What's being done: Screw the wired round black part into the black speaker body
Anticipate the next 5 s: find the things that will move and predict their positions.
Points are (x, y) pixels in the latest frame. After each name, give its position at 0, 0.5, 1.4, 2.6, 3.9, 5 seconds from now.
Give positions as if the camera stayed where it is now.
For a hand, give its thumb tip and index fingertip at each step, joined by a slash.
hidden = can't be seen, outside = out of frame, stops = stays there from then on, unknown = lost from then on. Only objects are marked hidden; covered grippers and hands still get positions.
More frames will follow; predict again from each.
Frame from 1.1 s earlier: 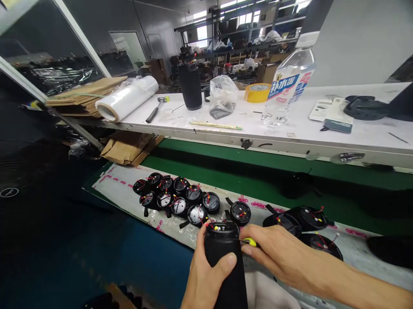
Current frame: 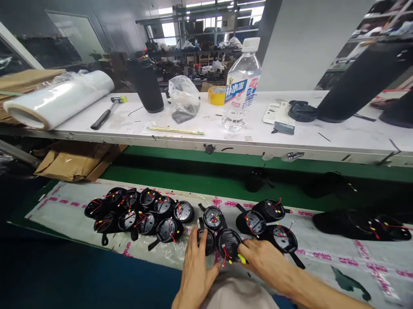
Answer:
yellow and black hand tool: (242, 257) (241, 248) (261, 199) (228, 271) (225, 278) (227, 267)
black cylindrical speaker body with wires: (256, 179) (256, 179) (227, 216) (203, 302) (204, 307) (204, 307)
left hand: (211, 260)/(204, 230) (206, 251)/(200, 230) (210, 236)/(203, 213) (212, 278)/(191, 235) (214, 282)/(192, 239) (207, 278)/(191, 241)
right hand: (244, 260)/(240, 258) (244, 260)/(241, 251) (247, 208)/(252, 208) (227, 272)/(228, 272) (228, 276)/(229, 278) (219, 270)/(224, 267)

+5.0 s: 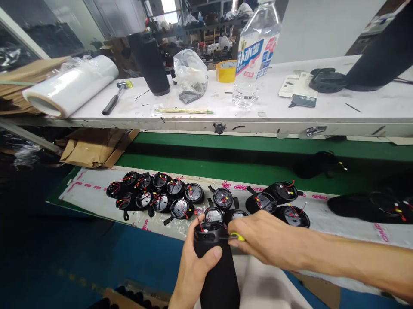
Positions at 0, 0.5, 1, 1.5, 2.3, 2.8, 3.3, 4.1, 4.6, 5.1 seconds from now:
yellow and black hand tool: (237, 237) (235, 232) (240, 237) (241, 236) (284, 207) (272, 200) (242, 218) (239, 240) (276, 204) (271, 201)
left hand: (219, 244)/(202, 216) (211, 245)/(198, 214) (215, 246)/(208, 216) (219, 247)/(211, 217) (226, 249)/(211, 220) (227, 253)/(215, 222) (215, 248)/(210, 218) (204, 244)/(208, 217) (214, 248)/(211, 218) (220, 257)/(214, 222)
right hand: (230, 239)/(235, 237) (238, 238)/(236, 237) (246, 227)/(238, 228) (249, 226)/(237, 226) (252, 228)/(243, 227) (244, 225)/(242, 229) (237, 222)/(234, 217) (241, 232)/(237, 233) (245, 227)/(243, 231) (243, 228)/(241, 231)

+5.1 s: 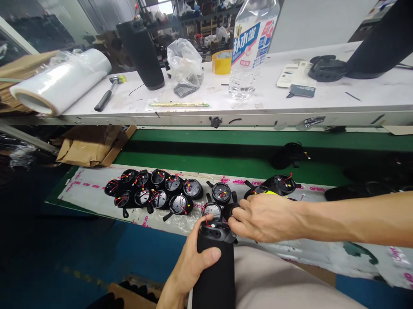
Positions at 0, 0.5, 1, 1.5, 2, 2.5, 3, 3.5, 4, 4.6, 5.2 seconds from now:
yellow and black hand tool: (268, 194) (241, 228) (258, 214) (276, 200) (238, 229) (228, 231) (226, 236) (227, 238) (227, 238) (226, 240) (227, 242)
black cylindrical speaker body with wires: (215, 266) (213, 265) (213, 265) (214, 266) (213, 266) (208, 265) (211, 265) (210, 267) (210, 268) (205, 267) (205, 269)
left hand: (218, 250)/(212, 217) (210, 246)/(210, 214) (214, 245)/(209, 214) (218, 246)/(208, 216) (208, 247)/(207, 215) (205, 248)/(201, 217) (214, 245)/(201, 217) (216, 245)/(197, 218) (215, 245)/(194, 220) (205, 246)/(195, 215) (212, 248)/(193, 217)
right hand: (241, 222)/(239, 224) (240, 220)/(240, 223) (241, 223)/(240, 226) (245, 223)/(240, 226) (230, 229)/(233, 227) (229, 239)/(224, 235) (224, 239)/(231, 242) (227, 241)/(232, 246) (227, 240)/(233, 246) (222, 243)/(228, 242) (223, 244)/(231, 245)

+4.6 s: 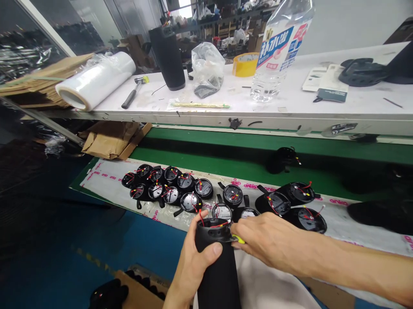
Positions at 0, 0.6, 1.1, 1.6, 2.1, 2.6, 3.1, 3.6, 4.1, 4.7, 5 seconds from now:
yellow and black hand tool: (239, 240) (240, 242) (242, 246) (241, 250) (235, 248) (235, 228) (233, 246) (226, 248) (221, 246) (226, 241) (224, 243)
black cylindrical speaker body with wires: (217, 264) (219, 265) (219, 265) (220, 267) (218, 266) (214, 265) (214, 263) (212, 265) (210, 265) stops
left hand: (220, 243)/(207, 213) (227, 245)/(206, 214) (228, 244)/(209, 216) (229, 245)/(208, 219) (221, 244)/(202, 217) (209, 244)/(201, 218) (216, 243)/(197, 216) (214, 242)/(194, 221) (208, 244)/(186, 225) (200, 243)/(191, 225) (201, 245)/(190, 223)
right hand: (235, 243)/(241, 242) (236, 244)/(244, 246) (238, 244)/(242, 246) (246, 243)/(244, 251) (247, 243)/(243, 248) (231, 238)/(236, 238) (229, 246)/(237, 248) (250, 253)/(234, 250) (248, 257)/(226, 251) (227, 246)/(225, 244) (229, 246)/(227, 244)

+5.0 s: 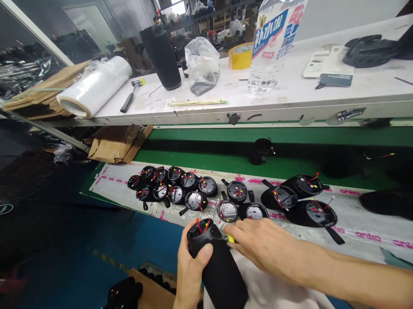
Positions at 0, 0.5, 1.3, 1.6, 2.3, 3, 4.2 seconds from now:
left hand: (207, 242)/(195, 221) (211, 240)/(199, 219) (214, 244)/(202, 219) (211, 241)/(206, 216) (214, 242)/(203, 215) (216, 242)/(199, 219) (220, 236)/(207, 211)
right hand: (235, 242)/(233, 240) (239, 235)/(234, 236) (237, 232)/(233, 233) (229, 236)/(232, 235) (232, 237)/(233, 235) (240, 235)/(236, 237) (234, 234)/(238, 233)

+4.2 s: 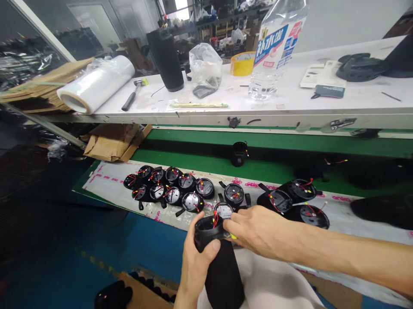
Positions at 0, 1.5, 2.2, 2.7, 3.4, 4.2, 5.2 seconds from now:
yellow and black hand tool: (232, 236) (237, 239) (237, 244) (238, 244) (239, 244) (238, 243) (239, 240)
left hand: (217, 237)/(204, 213) (222, 240)/(208, 218) stops
right hand: (231, 235)/(235, 235) (232, 242)/(237, 238) (235, 240)/(240, 241) (241, 239)/(241, 241) (247, 240)/(241, 241) (246, 236)/(242, 241) (239, 236)/(242, 237)

